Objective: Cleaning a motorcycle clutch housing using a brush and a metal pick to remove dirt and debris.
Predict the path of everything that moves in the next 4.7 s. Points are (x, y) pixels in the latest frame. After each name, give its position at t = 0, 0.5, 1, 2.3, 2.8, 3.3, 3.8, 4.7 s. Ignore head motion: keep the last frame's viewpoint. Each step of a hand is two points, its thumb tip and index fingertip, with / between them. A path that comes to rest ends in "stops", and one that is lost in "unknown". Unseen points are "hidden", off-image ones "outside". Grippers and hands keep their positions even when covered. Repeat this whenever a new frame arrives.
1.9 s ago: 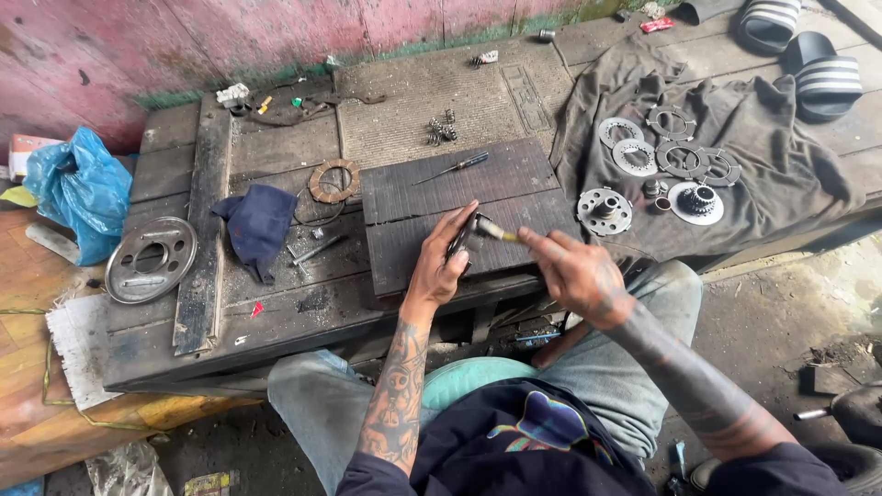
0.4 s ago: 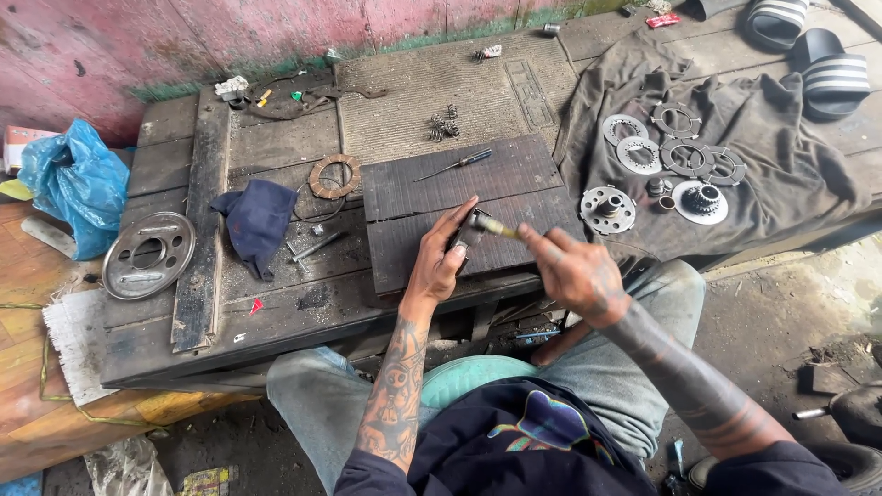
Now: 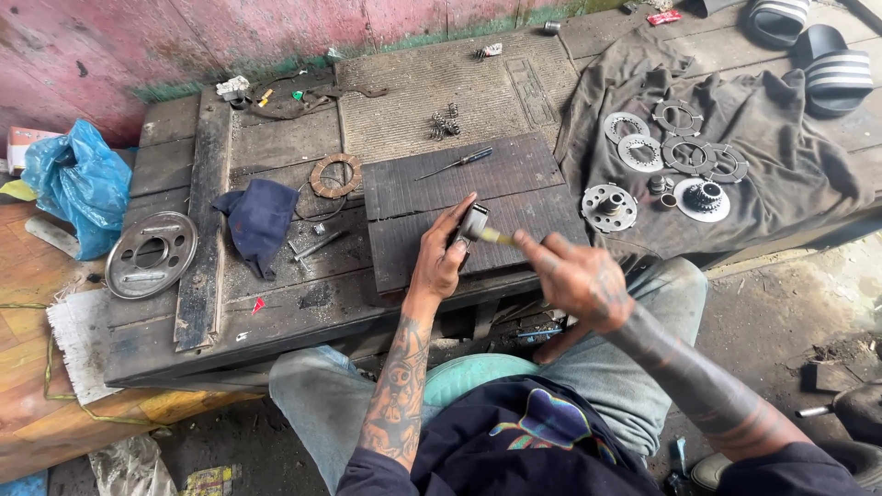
metal clutch housing: (469, 227) (467, 234) (473, 239) (467, 228) (469, 229) (465, 238) (481, 244) (470, 232)
yellow-handled wire brush: (507, 240) (517, 232) (508, 239) (502, 242) (501, 241) (503, 236) (512, 241) (498, 257)
left hand: (467, 249)/(475, 196) (470, 254)/(478, 198) (479, 266)/(485, 202) (465, 247)/(472, 193) (465, 246)/(471, 194) (465, 257)/(474, 199) (478, 270)/(483, 206) (485, 261)/(464, 191)
right hand: (543, 261)/(514, 236) (542, 249)/(520, 229) (541, 253)/(510, 235) (534, 260)/(507, 242) (539, 260)/(505, 236) (529, 248)/(507, 236) (503, 253)/(498, 249) (474, 265)/(476, 256)

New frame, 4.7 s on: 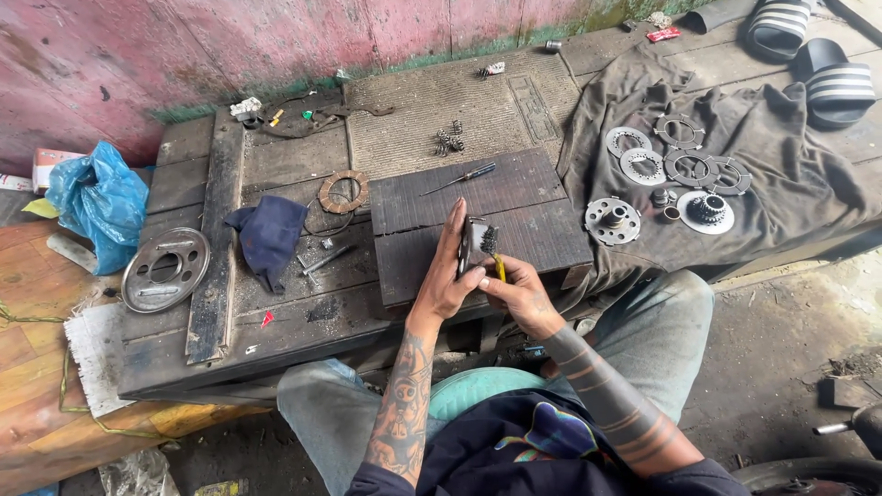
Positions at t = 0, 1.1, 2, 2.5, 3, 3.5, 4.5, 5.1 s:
yellow-handled wire brush: (500, 270) (516, 249) (507, 247) (499, 255) (496, 257) (499, 244) (486, 262) (496, 252)
left hand: (487, 274)/(466, 206) (479, 274)/(488, 226) (466, 265)/(476, 219) (466, 270)/(478, 221) (467, 265)/(477, 216) (475, 274)/(479, 224) (463, 271)/(473, 219) (462, 266)/(471, 218)
right hand: (477, 278)/(479, 270) (543, 278)/(519, 250) (530, 275)/(507, 243) (526, 280)/(500, 254) (529, 282)/(500, 254) (529, 270)/(501, 242) (512, 286)/(489, 265) (525, 282)/(502, 256)

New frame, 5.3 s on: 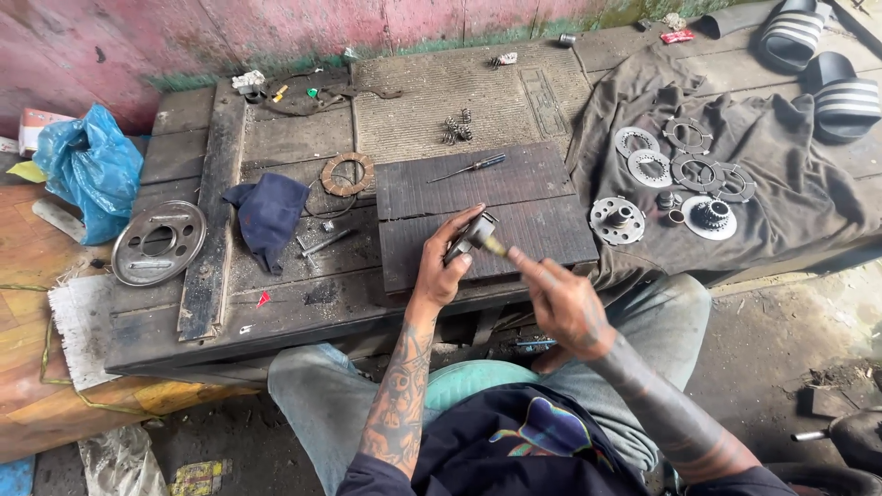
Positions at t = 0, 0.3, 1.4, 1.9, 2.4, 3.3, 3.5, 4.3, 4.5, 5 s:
metal clutch housing: (471, 236) (470, 234) (471, 233) (469, 239) (476, 244) (484, 244) (479, 245) (495, 246) (494, 243) (488, 238)
yellow-handled wire brush: (503, 251) (497, 257) (496, 255) (506, 239) (514, 236) (520, 244) (510, 237) (537, 269) (534, 265) (533, 252)
left hand: (473, 256)/(482, 209) (472, 256)/(483, 208) (474, 255)/(483, 207) (478, 260)/(485, 212) (487, 266)/(489, 218) (492, 275)/(489, 212) (488, 273)/(482, 210) (510, 274)/(508, 215) (502, 264)/(505, 216) (496, 255)/(500, 213)
right hand: (532, 274)/(509, 246) (521, 281)/(499, 258) (521, 277)/(503, 256) (537, 264)/(509, 240) (548, 262)/(518, 237) (510, 252)/(504, 247) (488, 249)/(488, 246) (550, 290)/(536, 263) (550, 288)/(532, 261) (551, 278)/(538, 252)

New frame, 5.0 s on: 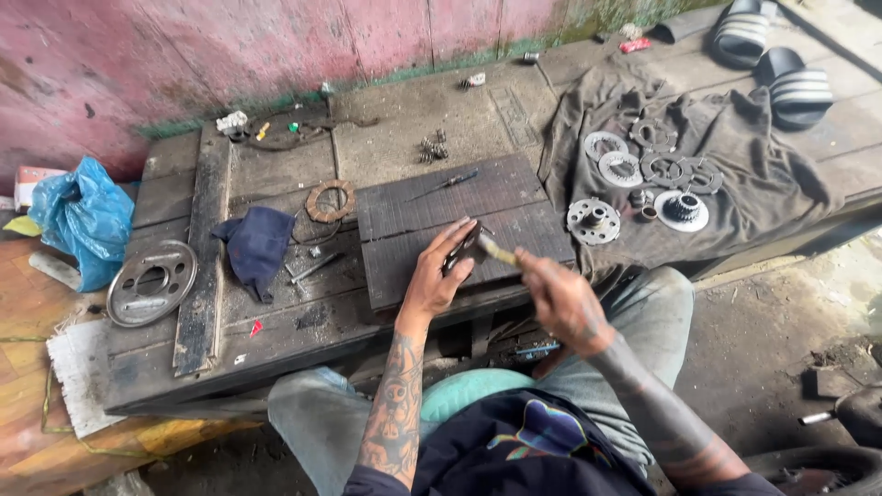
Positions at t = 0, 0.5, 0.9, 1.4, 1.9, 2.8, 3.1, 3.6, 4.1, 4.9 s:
metal clutch housing: (464, 248) (466, 248) (466, 247) (465, 246) (465, 247) (459, 246) (465, 249) (447, 260) (454, 250) (453, 256)
yellow-handled wire brush: (510, 258) (510, 251) (514, 247) (509, 246) (513, 252) (504, 255) (521, 231) (496, 243) (509, 237) (494, 227)
left hand: (472, 263)/(474, 223) (470, 262)/(475, 223) (470, 263)/(474, 224) (467, 257)/(472, 219) (467, 260)/(472, 223) (464, 258)/(467, 228) (468, 265)/(470, 231) (447, 275)/(457, 240) (434, 281)/(458, 246) (433, 285)/(460, 250)
right hand: (530, 281)/(515, 257) (527, 272)/(512, 247) (531, 267)/(516, 243) (525, 266)/(509, 243) (525, 269)/(515, 250) (520, 274)/(503, 249) (538, 253)/(527, 231) (507, 249)/(496, 239) (514, 236)/(507, 234) (500, 224)/(503, 229)

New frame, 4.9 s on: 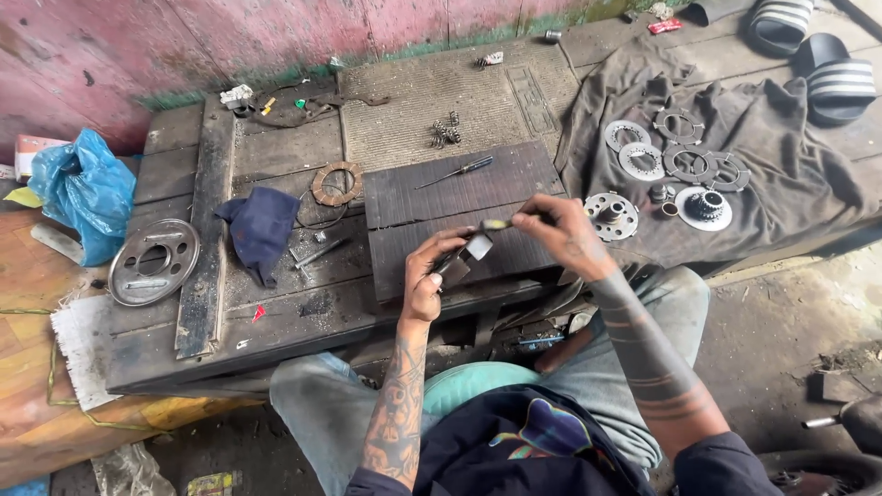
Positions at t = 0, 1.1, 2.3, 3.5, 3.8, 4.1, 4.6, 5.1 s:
metal clutch housing: (463, 252) (450, 242) (457, 237) (454, 226) (458, 227) (456, 229) (454, 231) (416, 223)
yellow-handled wire brush: (507, 223) (516, 235) (478, 263) (493, 240) (483, 253) (490, 241) (547, 205) (511, 209)
left hand: (442, 283)/(471, 246) (435, 243)/(451, 222) (445, 238)/(459, 226) (452, 232)/(455, 209) (452, 229)/(455, 206) (451, 228)/(458, 212) (468, 248)/(457, 222) (426, 229)/(416, 203)
right hand: (514, 220)/(517, 225) (517, 236)/(519, 222) (487, 266)/(490, 256) (506, 257)/(506, 248) (496, 261)/(493, 255) (504, 247)/(510, 242) (546, 216)/(541, 201) (503, 190)/(503, 180)

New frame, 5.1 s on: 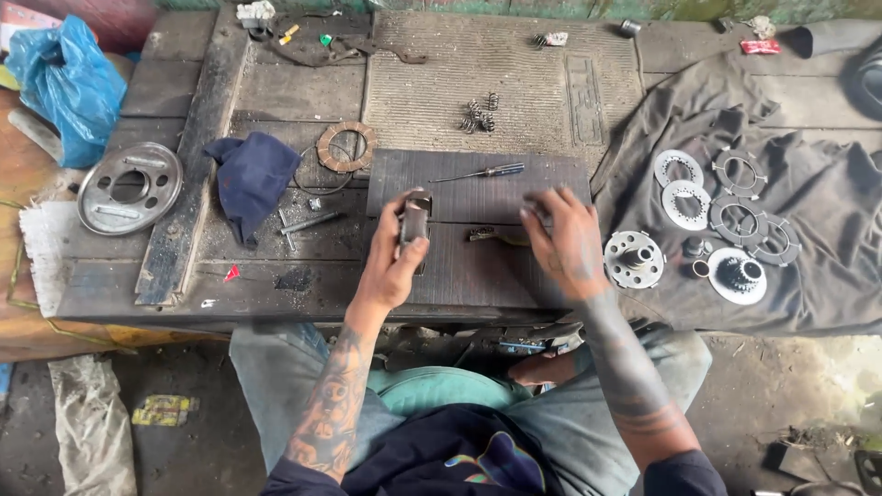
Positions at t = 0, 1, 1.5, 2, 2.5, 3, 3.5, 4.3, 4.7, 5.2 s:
metal clutch housing: (415, 227) (431, 222) (443, 237) (443, 236) (443, 237) (448, 238) stops
black-handled metal pick: (485, 172) (501, 257) (502, 258) (496, 273) (493, 274) (493, 283) (491, 284) (489, 284) (493, 281) (493, 271)
left hand: (424, 241)/(421, 203) (435, 242)/(444, 196) (441, 270)/(456, 219) (440, 266)/(458, 217) (440, 264)/(458, 217) (444, 268)/(460, 216) (450, 273)/(463, 223) stops
right hand: (523, 211)/(525, 200) (497, 264)/(511, 253) (509, 263)/(521, 254) (491, 285)/(490, 272) (482, 275)/(482, 269) (479, 276)/(482, 280) (473, 274)/(477, 281) (477, 276)/(482, 284) (479, 274)/(480, 279) (476, 269)/(478, 277)

